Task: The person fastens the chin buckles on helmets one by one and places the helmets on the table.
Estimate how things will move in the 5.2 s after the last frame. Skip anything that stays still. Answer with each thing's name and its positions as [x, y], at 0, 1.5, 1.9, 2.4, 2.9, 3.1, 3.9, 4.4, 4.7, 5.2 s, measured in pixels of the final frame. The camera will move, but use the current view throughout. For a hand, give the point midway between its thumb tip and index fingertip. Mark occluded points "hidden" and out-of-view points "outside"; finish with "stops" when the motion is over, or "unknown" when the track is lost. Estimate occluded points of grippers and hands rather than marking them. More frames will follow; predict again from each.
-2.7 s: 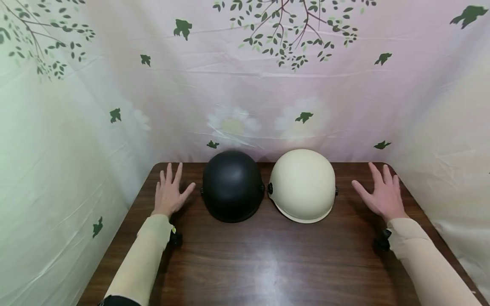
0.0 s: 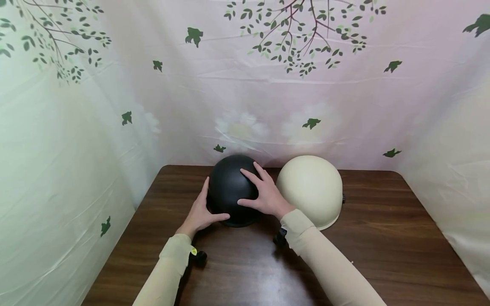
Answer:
black helmet: [237, 190] [237, 189] [237, 189] [235, 188] [234, 186] [235, 186] [235, 182] [232, 182] [235, 180] [238, 180]
left hand: [221, 196] [221, 193] [221, 192] [220, 190] [217, 187] [218, 185] [219, 179] [218, 177] [221, 178] [224, 177]
right hand: [243, 187] [246, 185] [247, 185] [247, 184] [249, 182] [251, 181] [258, 179] [257, 183] [257, 180] [255, 176]

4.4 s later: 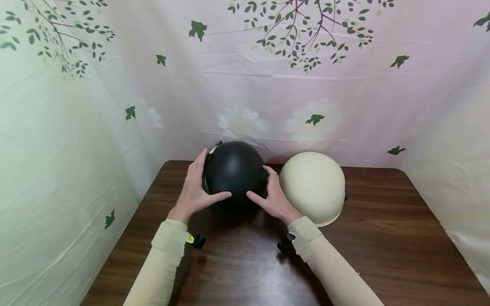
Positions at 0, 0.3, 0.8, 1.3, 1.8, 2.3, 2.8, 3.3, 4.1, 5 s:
left hand: [221, 173] [224, 174] [226, 173] [220, 172] [213, 175] [210, 175] [208, 175] [207, 176] stops
right hand: [260, 179] [260, 176] [258, 172] [262, 171] [263, 168] [265, 169] [263, 175] [268, 175] [266, 165] [230, 169]

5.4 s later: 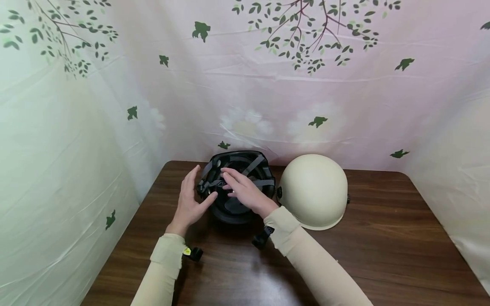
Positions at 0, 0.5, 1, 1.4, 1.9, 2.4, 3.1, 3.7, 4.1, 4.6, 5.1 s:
right hand: [225, 172] [217, 173] [218, 173] [221, 174] [221, 179] [222, 186] [233, 179] [247, 176] [250, 176] stops

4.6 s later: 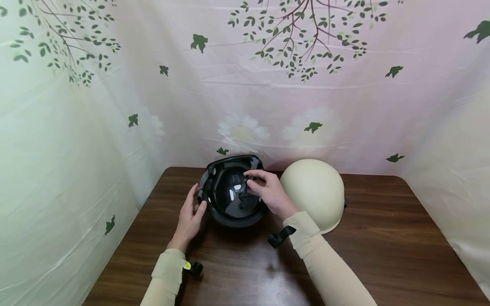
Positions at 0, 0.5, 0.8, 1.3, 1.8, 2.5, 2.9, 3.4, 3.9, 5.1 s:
left hand: [203, 194] [199, 191] [195, 187] [200, 178] [209, 171] [217, 169] [219, 170] [226, 178] [231, 183] [232, 180]

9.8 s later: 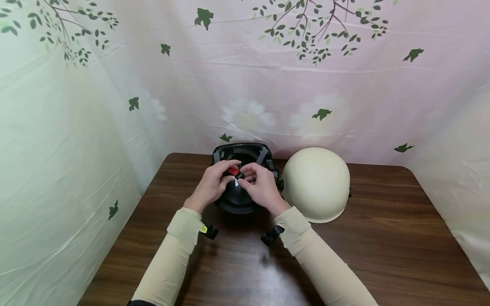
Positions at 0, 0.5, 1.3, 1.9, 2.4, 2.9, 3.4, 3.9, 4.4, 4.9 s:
left hand: [241, 171] [240, 170] [243, 180] [233, 182] [226, 185] [219, 183] [217, 184] [222, 186] [225, 190] [230, 190]
right hand: [242, 177] [243, 175] [252, 172] [268, 165] [268, 167] [269, 168] [267, 170] [265, 167] [258, 168] [253, 166]

